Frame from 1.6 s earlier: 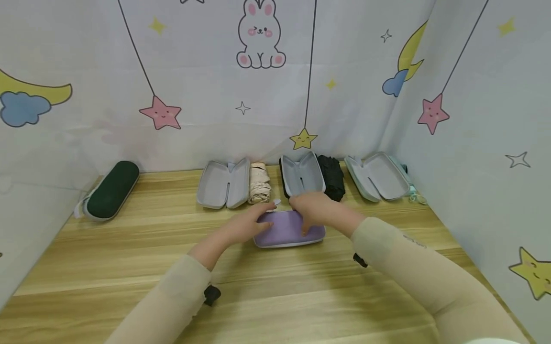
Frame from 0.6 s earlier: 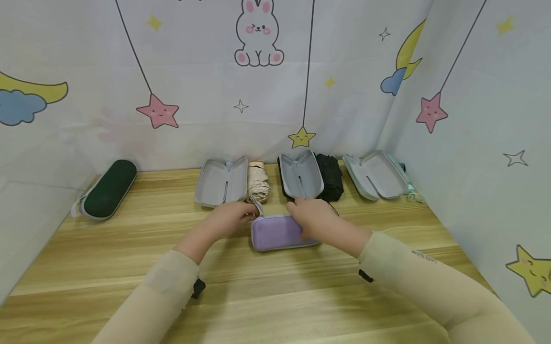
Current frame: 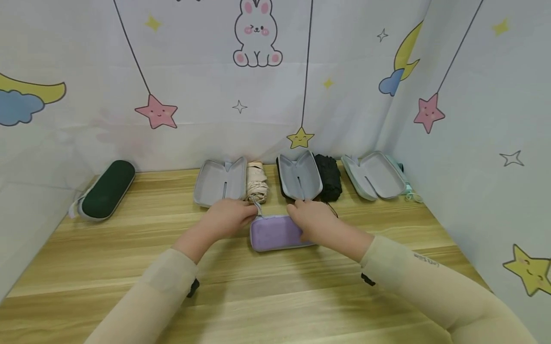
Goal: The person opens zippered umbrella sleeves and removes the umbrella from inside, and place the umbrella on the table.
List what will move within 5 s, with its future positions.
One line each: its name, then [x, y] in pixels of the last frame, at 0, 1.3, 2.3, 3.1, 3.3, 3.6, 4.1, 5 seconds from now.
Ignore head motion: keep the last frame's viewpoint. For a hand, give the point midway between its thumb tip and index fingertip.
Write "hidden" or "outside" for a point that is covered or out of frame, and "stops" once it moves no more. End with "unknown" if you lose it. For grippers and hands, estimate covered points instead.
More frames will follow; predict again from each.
purple zippered umbrella case: [286, 232] [291, 236] [287, 238] [286, 238] [286, 238] [282, 237] [276, 236] [266, 231]
left hand: [248, 218] [242, 231] [245, 230] [245, 231] [245, 232] [245, 233] [244, 241] [235, 261]
right hand: [293, 229] [292, 234] [281, 239] [291, 243] [290, 243] [283, 243] [276, 245] [261, 240]

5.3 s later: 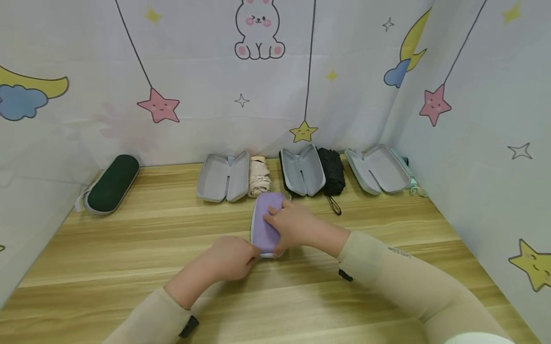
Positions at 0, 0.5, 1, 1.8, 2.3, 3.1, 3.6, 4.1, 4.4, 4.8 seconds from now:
left hand: [246, 259] [244, 258] [245, 227] [248, 225] [248, 225] [249, 224] [245, 226] stops
right hand: [263, 234] [261, 243] [256, 257] [253, 258] [257, 262] [264, 263] [277, 258] [287, 250] [288, 240] [289, 231]

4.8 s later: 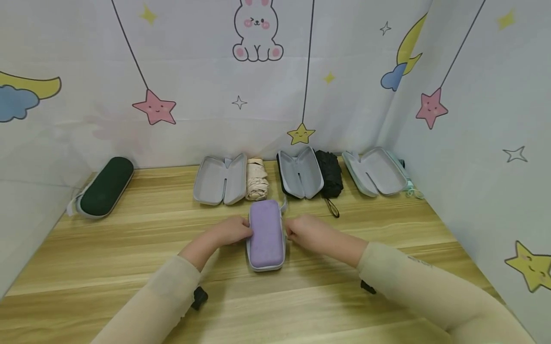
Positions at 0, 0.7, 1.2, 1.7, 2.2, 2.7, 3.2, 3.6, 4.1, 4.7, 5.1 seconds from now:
purple zippered umbrella case: [266, 235] [266, 235] [267, 236] [270, 235] [274, 234] [273, 234] [273, 235] [273, 236] [279, 235] [285, 235] [285, 234]
folded purple umbrella: hidden hidden hidden hidden hidden hidden [266, 239] [266, 239] [266, 239] [277, 242] [277, 241]
left hand: [242, 232] [242, 232] [242, 236] [246, 231] [256, 228] [253, 228] [247, 234] [245, 233] [245, 235] [255, 245] [256, 248]
right hand: [287, 234] [284, 218] [282, 218] [267, 226] [264, 231] [269, 231] [272, 226] [275, 224] [277, 227] [272, 244] [270, 245]

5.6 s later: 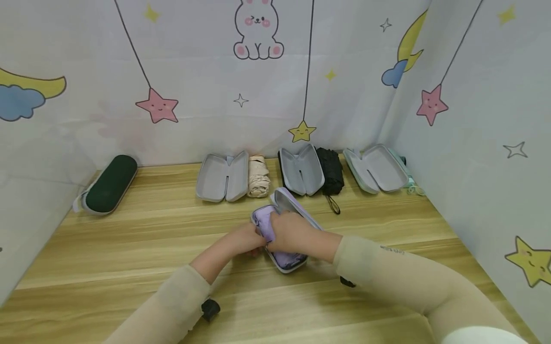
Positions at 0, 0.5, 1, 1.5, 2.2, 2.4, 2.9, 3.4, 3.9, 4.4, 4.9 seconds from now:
purple zippered umbrella case: [286, 231] [283, 230] [273, 231] [265, 231] [262, 231] [262, 231] [262, 230] [262, 232] [258, 234] [242, 237] [214, 239]
folded purple umbrella: [279, 238] [279, 234] [282, 225] [292, 211] [308, 219] [307, 223] [302, 227] [303, 227] [297, 228] [282, 232] [259, 236]
left hand: [258, 246] [254, 237] [244, 231] [233, 226] [230, 225] [241, 226] [270, 252] [268, 255] [263, 257] [247, 260] [227, 268]
right hand: [267, 233] [267, 226] [270, 212] [281, 199] [296, 207] [294, 211] [290, 215] [292, 220] [288, 231] [269, 236] [244, 242]

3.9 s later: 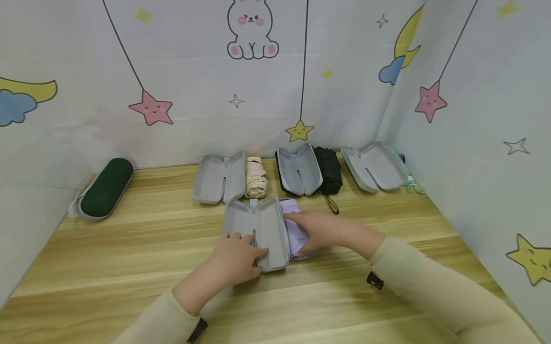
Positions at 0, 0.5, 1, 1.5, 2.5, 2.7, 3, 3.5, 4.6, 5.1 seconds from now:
purple zippered umbrella case: [256, 236] [239, 239] [210, 243] [191, 247] [151, 239] [146, 236] [142, 233] [145, 228] [138, 219] [137, 210]
folded purple umbrella: [295, 229] [279, 234] [256, 239] [236, 245] [197, 236] [191, 231] [188, 226] [194, 224] [182, 222] [180, 213]
left hand: [261, 260] [245, 263] [224, 271] [207, 275] [173, 256] [170, 251] [167, 245] [168, 242] [162, 233] [161, 220]
right hand: [286, 233] [266, 238] [241, 244] [222, 248] [194, 245] [190, 240] [186, 235] [192, 239] [182, 237] [178, 232]

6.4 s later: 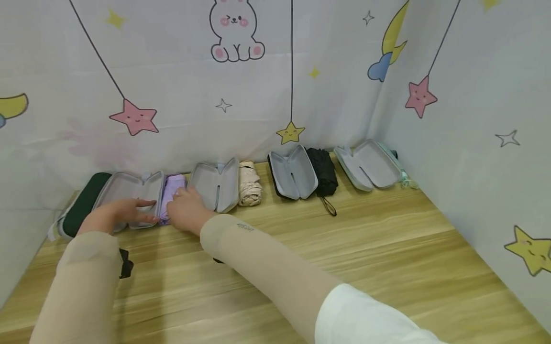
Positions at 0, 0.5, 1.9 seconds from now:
left hand: [155, 209] [149, 201] [70, 214]
right hand: [170, 215] [163, 210] [244, 225]

